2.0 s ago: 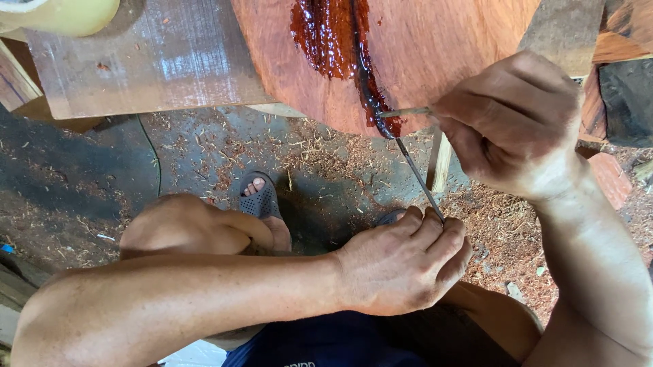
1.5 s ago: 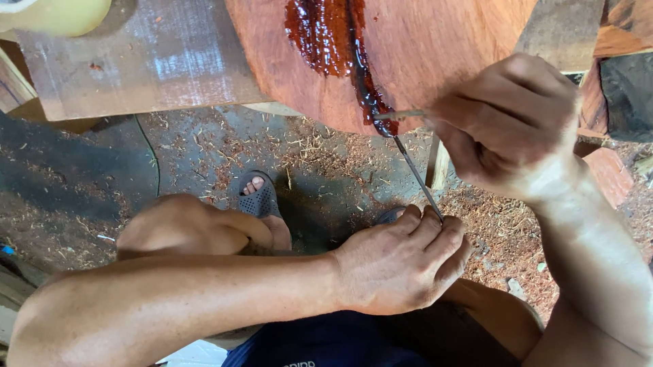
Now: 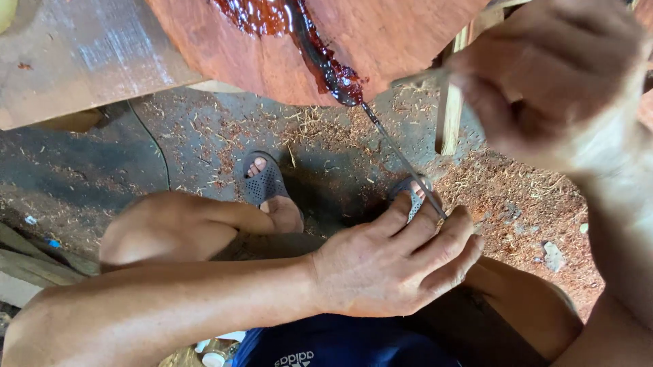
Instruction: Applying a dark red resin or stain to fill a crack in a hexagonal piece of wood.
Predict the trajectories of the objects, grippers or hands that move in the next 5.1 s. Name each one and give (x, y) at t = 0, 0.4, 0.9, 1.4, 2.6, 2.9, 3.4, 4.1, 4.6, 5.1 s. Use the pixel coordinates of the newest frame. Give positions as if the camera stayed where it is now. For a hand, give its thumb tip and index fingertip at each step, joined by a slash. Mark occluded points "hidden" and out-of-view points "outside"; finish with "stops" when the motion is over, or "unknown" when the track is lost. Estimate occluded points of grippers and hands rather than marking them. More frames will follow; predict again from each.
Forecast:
thin metal blade: (402, 159) (425, 156) (423, 151) (417, 155) (425, 165) (426, 167) (424, 166) (412, 181) (408, 175) (407, 176)
small wooden stick: (423, 77) (413, 97) (417, 77) (414, 84) (413, 107) (421, 110) (426, 96) outside outside outside
left hand: (444, 279)/(475, 233) (455, 280)/(481, 230) (456, 280)/(470, 234) (447, 283)/(471, 240) (447, 288)/(466, 245) (446, 291)/(471, 247) (449, 290)/(470, 249) (455, 284)/(493, 247) (441, 274)/(451, 234) (434, 280)/(441, 235)
right hand: (457, 79)/(467, 84) (442, 92)/(450, 91) (448, 73)/(452, 70) (445, 82)/(448, 77) (446, 107)/(445, 104) (448, 109)/(448, 107) (466, 87)/(463, 97) outside outside outside

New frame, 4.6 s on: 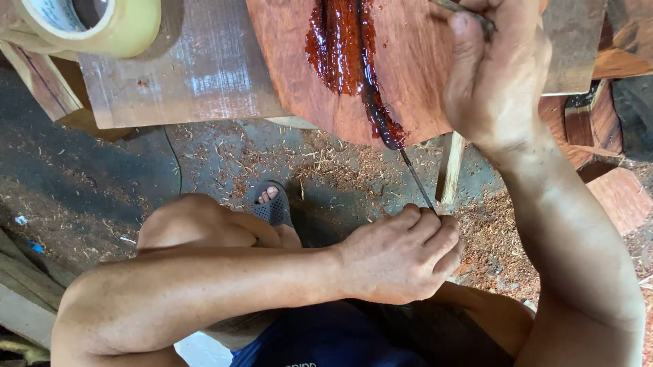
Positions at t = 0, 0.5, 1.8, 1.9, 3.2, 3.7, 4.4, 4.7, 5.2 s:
thin metal blade: (418, 182) (417, 184) (420, 185) (420, 186) (432, 201) (427, 190) stops
small wooden stick: (459, 9) (459, 12) (447, 21) (447, 22) (443, 94) (416, 141) (408, 125) (410, 127) (407, 124)
left hand: (439, 269)/(450, 235) (433, 275)/(442, 236) (425, 276)/(438, 236) (426, 278)/(439, 237) (431, 280)/(444, 248) (434, 290)/(445, 246) stops
right hand: (478, 22)/(475, 4) (480, 26)/(476, 17) (472, 24)/(477, 14) (467, 25)/(473, 15) (472, 95)/(474, 98) (435, 150)/(440, 146) (427, 133)/(434, 128) (428, 137)/(438, 124) (421, 138)/(430, 123)

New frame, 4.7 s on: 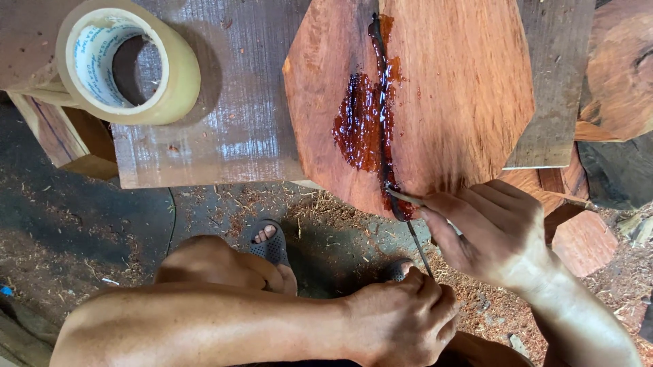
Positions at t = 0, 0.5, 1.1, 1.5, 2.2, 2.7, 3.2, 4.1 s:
small wooden stick: (410, 199) (407, 194) (416, 198) (413, 201) (420, 208) (421, 207) (419, 209) (437, 171)
left hand: (432, 350)/(440, 303) (434, 350)/(437, 300) (436, 354)/(439, 297) (427, 347)/(440, 298) (416, 351)/(437, 299) (416, 344)/(437, 300) (415, 341)/(439, 298) (417, 350)/(439, 300)
right hand: (427, 209)/(437, 199) (420, 209)/(429, 197) (430, 212)/(439, 203) (432, 215)/(440, 208) (430, 221)/(439, 212) (431, 218)/(437, 208) (426, 221)/(434, 218) (462, 178)/(469, 172)

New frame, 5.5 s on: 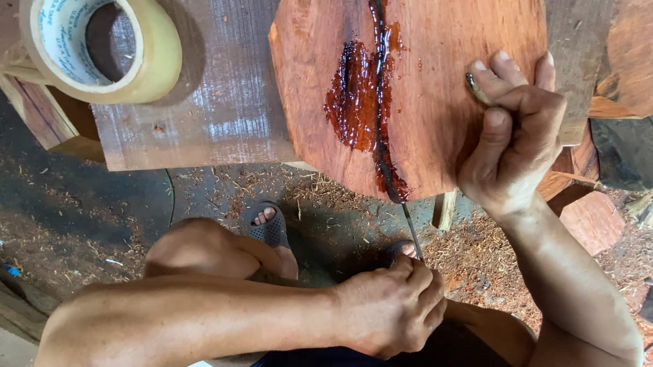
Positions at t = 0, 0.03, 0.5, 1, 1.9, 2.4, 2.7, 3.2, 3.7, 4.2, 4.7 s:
left hand: (413, 331)/(431, 287) (411, 331)/(430, 287) (409, 335)/(430, 290) (411, 336)/(429, 288) (407, 340)/(426, 290) (403, 340)/(426, 290) (404, 342)/(427, 290) (404, 340)/(427, 289) (407, 338)/(426, 289) (401, 340)/(425, 290) (400, 339)/(424, 289)
right hand: (500, 106)/(501, 90) (500, 106)/(501, 90) (498, 107)/(500, 92) (497, 111)/(501, 97) stops

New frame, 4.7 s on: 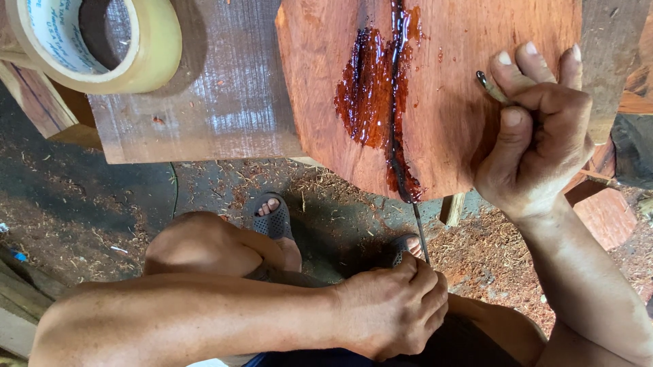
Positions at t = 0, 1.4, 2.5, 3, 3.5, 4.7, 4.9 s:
right hand: (518, 104)/(524, 87) (514, 103)/(523, 84) (514, 100)/(525, 79) (513, 100)/(523, 84) (513, 100)/(523, 79) (510, 95)/(528, 64) (509, 96)/(535, 62)

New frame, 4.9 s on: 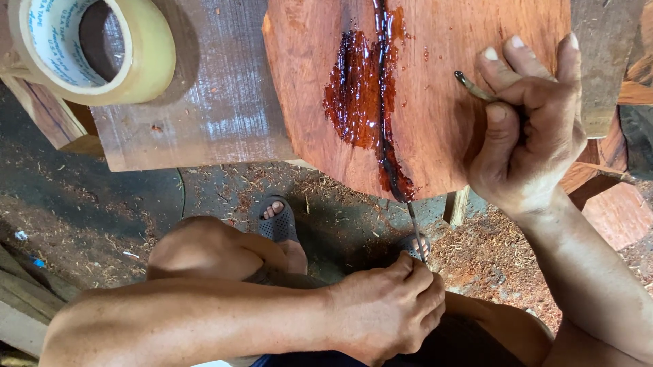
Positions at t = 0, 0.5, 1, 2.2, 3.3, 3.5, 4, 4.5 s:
left hand: (401, 350)/(430, 291) (398, 349)/(427, 293) (441, 327)/(447, 292) (410, 338)/(433, 294) (443, 326)/(463, 289) (447, 321)/(469, 283) (441, 306)/(450, 271) (420, 311)/(426, 278)
right hand: (499, 98)/(523, 63) (500, 98)/(532, 59) (497, 95)/(502, 83) (502, 96)/(503, 81) (496, 91)/(504, 78) (499, 91)/(507, 76) (498, 93)/(503, 78) (501, 90)/(501, 71)

